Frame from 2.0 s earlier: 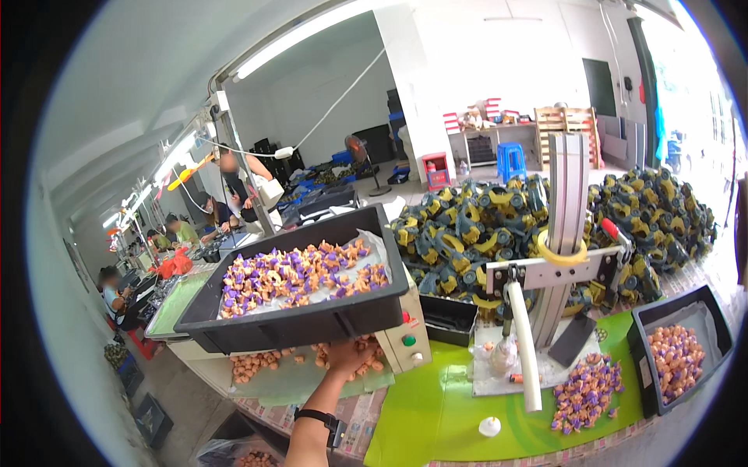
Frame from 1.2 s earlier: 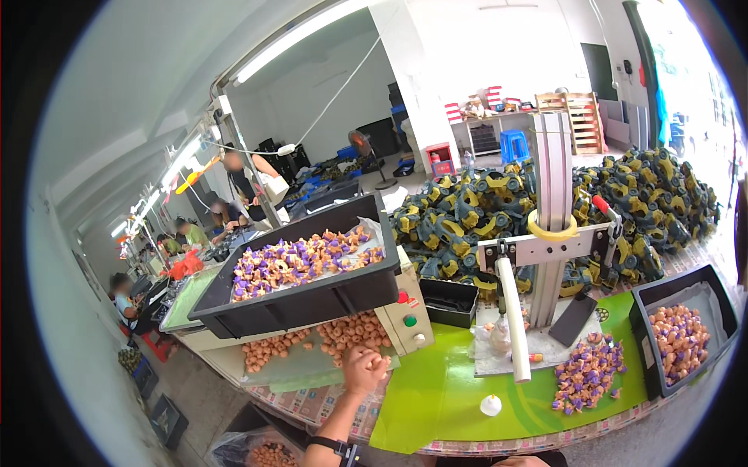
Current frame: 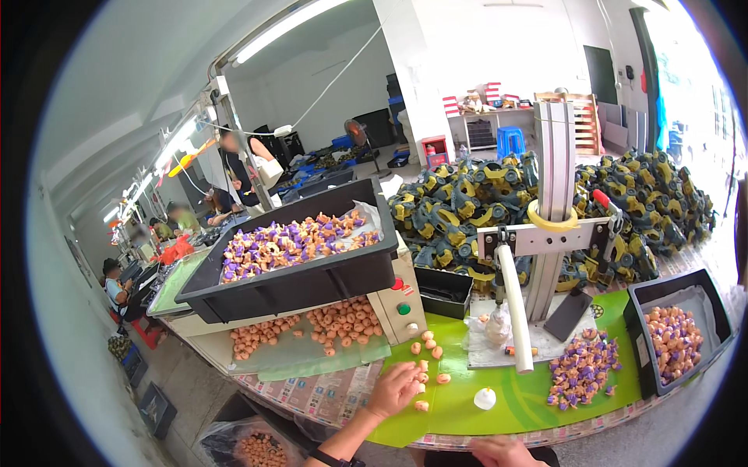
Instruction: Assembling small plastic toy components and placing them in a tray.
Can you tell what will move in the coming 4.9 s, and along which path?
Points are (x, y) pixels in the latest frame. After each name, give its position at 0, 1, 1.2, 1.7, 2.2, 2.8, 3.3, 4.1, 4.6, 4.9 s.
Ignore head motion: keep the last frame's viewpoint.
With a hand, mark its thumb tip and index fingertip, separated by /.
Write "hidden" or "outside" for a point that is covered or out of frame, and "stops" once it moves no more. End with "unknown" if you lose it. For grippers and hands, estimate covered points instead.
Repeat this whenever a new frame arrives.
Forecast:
white glue bottle: (485, 399) (499, 406) (503, 408) (531, 426) (527, 432) (523, 431) (528, 436) (503, 400) stops
peach toy head: hidden hidden hidden (475, 425) (482, 428) (482, 428) (481, 429) (476, 433) (488, 434) (496, 432)
purple toy body: hidden hidden hidden hidden hidden hidden hidden hidden (551, 395) (523, 421)
left hand: (416, 383)/(416, 368) (459, 385)/(459, 365) (466, 379)/(469, 369) (473, 428)/(476, 416) (479, 431)/(482, 419) (479, 431)/(483, 420) (478, 432)/(481, 422) (472, 434)/(474, 424) (482, 437)/(487, 425) (493, 434)/(497, 424)
right hand: (481, 458)/(475, 448) (491, 411)/(497, 397) (493, 417)/(502, 395) (519, 435)/(536, 414) (517, 439)/(530, 424) (513, 438)/(526, 425) (517, 443)/(532, 428) (496, 409)/(506, 391) (551, 402)/(547, 394) (521, 425)/(524, 414)

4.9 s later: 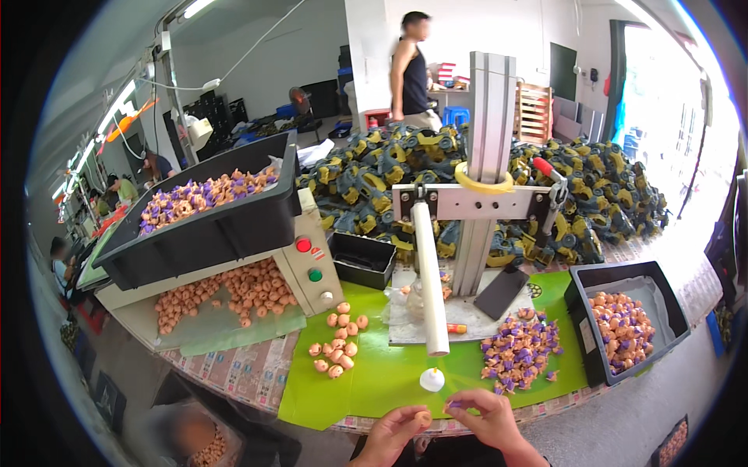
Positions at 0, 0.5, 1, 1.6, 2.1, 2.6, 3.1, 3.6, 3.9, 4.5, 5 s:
white press lever: (430, 278) (430, 278) (430, 278) (418, 111) (416, 156) (416, 156) (416, 156) (416, 155) (421, 206) (426, 278) (426, 278)
peach toy head: (422, 418) (429, 425) (423, 422) (378, 410) (361, 387) (356, 355) (414, 302) (419, 304) (417, 303) hidden hidden
purple toy body: (451, 407) (440, 424) (433, 418) (376, 397) (355, 376) (349, 343) (413, 297) (417, 298) hidden hidden hidden
assembled purple and peach toy figure: hidden hidden hidden (415, 310) (422, 301) (619, 318) hidden hidden hidden hidden hidden
left hand: (418, 420)/(423, 409) (426, 426)/(431, 416) (423, 425)/(422, 416) (373, 409)/(379, 405) (354, 384)/(358, 381) (350, 353)/(354, 343) (418, 303)/(412, 298) (422, 304)/(414, 300) (416, 307)/(410, 301) (368, 332)/(354, 305) (377, 334)/(375, 325)
right hand: (450, 412)/(452, 400) (441, 426)/(447, 419) (440, 421)/(441, 412) (405, 183)/(407, 137) (429, 317)/(417, 308) (616, 328)/(615, 319) (514, 341)/(510, 329) (410, 186)/(434, 150) (385, 211)/(383, 170) (448, 397)/(457, 361) (455, 399)/(453, 383)

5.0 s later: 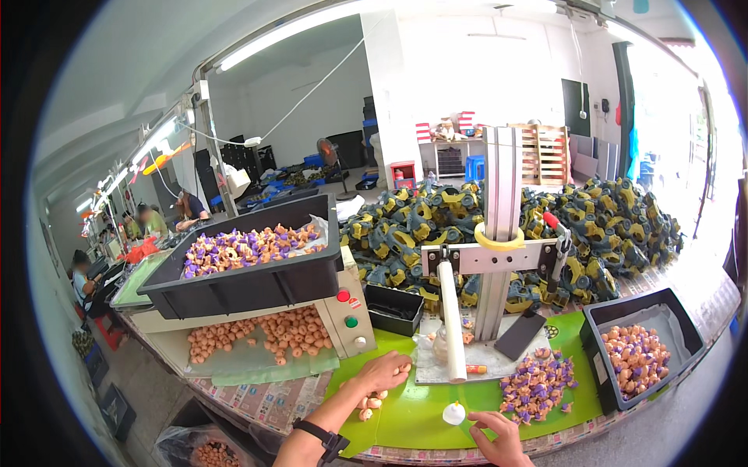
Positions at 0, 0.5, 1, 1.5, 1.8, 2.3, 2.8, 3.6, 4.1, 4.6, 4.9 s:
white glue bottle: (455, 414) (455, 414) (465, 427) (484, 432) (479, 433) (476, 433) (482, 436) (457, 408) stops
peach toy head: (403, 369) (395, 372) (420, 420) (437, 424) (441, 427) (441, 428) (438, 428) (426, 426) (428, 426) (440, 432) (445, 439)
purple toy body: hidden hidden hidden hidden hidden hidden hidden hidden (523, 371) (472, 428) (456, 438)
left hand: (406, 375)/(405, 367) (395, 368)/(401, 360) (416, 422)/(421, 413) (434, 428)/(436, 415) (432, 431)/(439, 421) (433, 432)/(441, 421) (432, 434)/(438, 423) (424, 432)/(423, 419) (426, 432)/(425, 420) (434, 434)/(440, 425) (440, 439)/(448, 432)
right hand: (476, 429)/(475, 415) (470, 423)/(474, 405) (463, 436)/(468, 413) (472, 441)/(490, 426) (470, 440)/(483, 425) (470, 440)/(480, 426) (473, 444)/(486, 429) (508, 398)/(511, 382) (519, 384)/(524, 371) (472, 430)/(472, 424) (459, 445)/(458, 434)

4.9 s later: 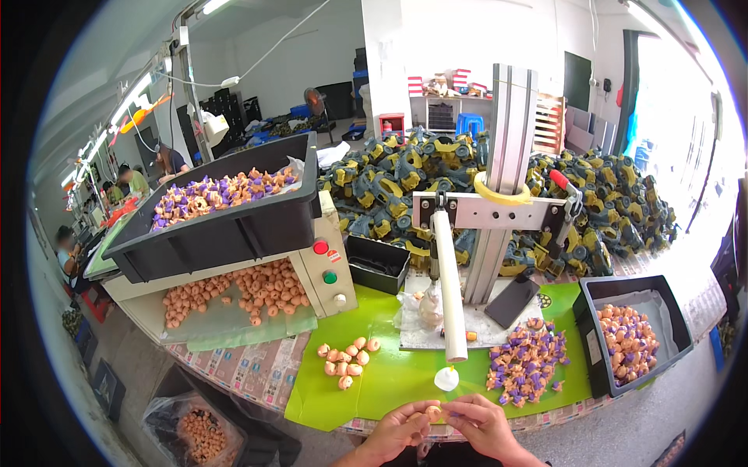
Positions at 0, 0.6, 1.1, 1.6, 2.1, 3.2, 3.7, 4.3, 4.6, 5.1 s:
white glue bottle: (446, 378) (446, 378) (446, 378) (446, 378) (446, 378) (446, 378) (446, 378) (444, 381) (459, 398) (460, 408)
white press lever: (450, 285) (450, 285) (469, 220) (438, 167) (438, 167) (438, 167) (444, 280) (449, 285) stops
peach toy head: hidden hidden hidden (432, 313) (521, 317) hidden hidden hidden hidden hidden
purple toy body: hidden hidden hidden (432, 307) (523, 314) hidden hidden hidden hidden hidden
peach toy head: (432, 413) (431, 422) (403, 404) (364, 387) (380, 354) (434, 309) hidden hidden hidden hidden
purple toy body: (444, 413) (441, 421) (404, 393) (357, 377) (373, 345) (431, 303) hidden hidden hidden hidden
peach toy head: hidden hidden hidden hidden hidden hidden hidden (409, 381) (414, 392) (418, 398)
left hand: (427, 413)/(435, 405) (426, 421)/(437, 419) (395, 399)/(408, 393) (358, 384)/(369, 379) (376, 353)/(382, 350) (437, 310)/(432, 304) (433, 310)/(432, 308) (399, 384)/(408, 377) (407, 397)/(414, 386) (412, 403)/(419, 389)
right hand: (447, 422)/(447, 409) (452, 426)/(445, 417) (446, 261)/(430, 227) (456, 313)/(452, 306) (511, 330)/(503, 317) (444, 221)/(456, 182) (406, 323)/(396, 301) (435, 391)/(450, 365) (445, 407)/(462, 382) (452, 412)/(463, 397)

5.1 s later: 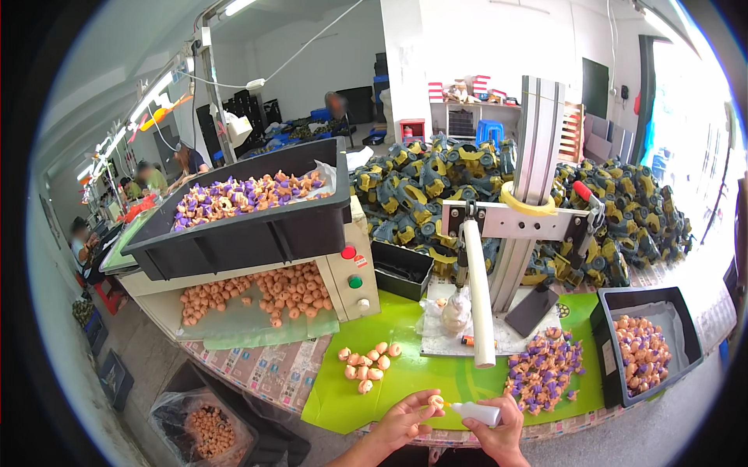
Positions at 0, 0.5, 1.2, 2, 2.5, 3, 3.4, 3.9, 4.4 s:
white glue bottle: (479, 413) (481, 413) (458, 387) stops
white press lever: (479, 293) (479, 293) (479, 293) (479, 293) (479, 293) (479, 293) (468, 292) (460, 176) (460, 176)
peach toy head: hidden hidden hidden hidden hidden hidden hidden (447, 320) (508, 325)
purple toy body: hidden hidden hidden hidden hidden hidden hidden (447, 315) (510, 320)
peach toy head: (436, 403) (436, 402) (427, 401) (440, 408) (447, 415) (446, 415) (429, 398) (392, 399) (398, 379)
purple toy body: hidden hidden hidden (468, 399) (458, 410) (455, 408) (428, 387) (386, 389) (391, 369)
left hand: (430, 408)/(437, 394) (432, 408)/(438, 395) (427, 408)/(428, 392) (438, 413)/(442, 399) (448, 416)/(450, 410) (445, 413)/(446, 411) (421, 401)/(425, 394) (391, 397)/(388, 399) (393, 383)/(396, 376)
right hand: (470, 417)/(482, 404) (465, 420)/(484, 407) (452, 397)/(463, 380) (474, 398)/(474, 395) (464, 409)/(468, 408) (456, 407)/(461, 405) (460, 346)/(452, 333) (477, 279)/(478, 271) (501, 337)/(496, 330)

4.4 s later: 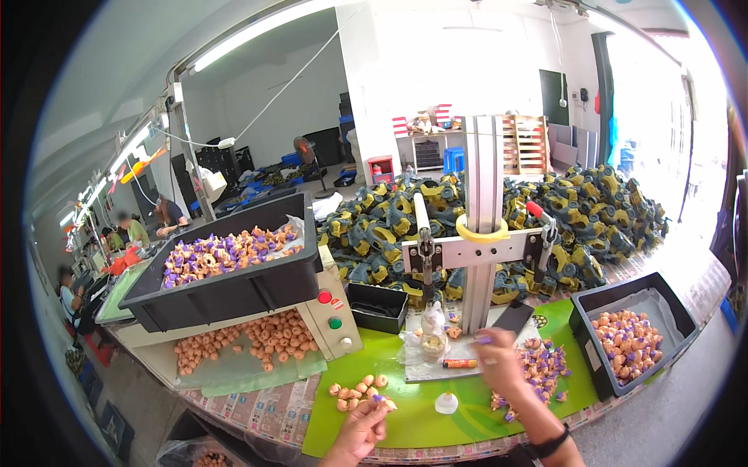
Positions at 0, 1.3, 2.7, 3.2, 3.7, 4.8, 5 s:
white glue bottle: (446, 403) (446, 403) (472, 419) (465, 424) (467, 425) (444, 398) (444, 398)
white press lever: (422, 215) (422, 212) (439, 319) stops
peach toy head: (387, 406) (432, 343) hidden hidden hidden hidden hidden
purple toy body: (379, 398) (431, 337) hidden hidden hidden hidden hidden
left hand: (382, 410)/(385, 404) (437, 345)/(429, 337) (416, 419)/(423, 409) (418, 421)/(424, 412) (419, 422)/(424, 414) (407, 432)/(409, 419) (410, 432)/(413, 420)
right hand: (479, 356)/(473, 350) (410, 238)/(441, 195) (458, 426)/(476, 415) (451, 433)/(468, 418) (455, 433)/(470, 419) (483, 380)/(489, 375) (481, 379)/(484, 375)

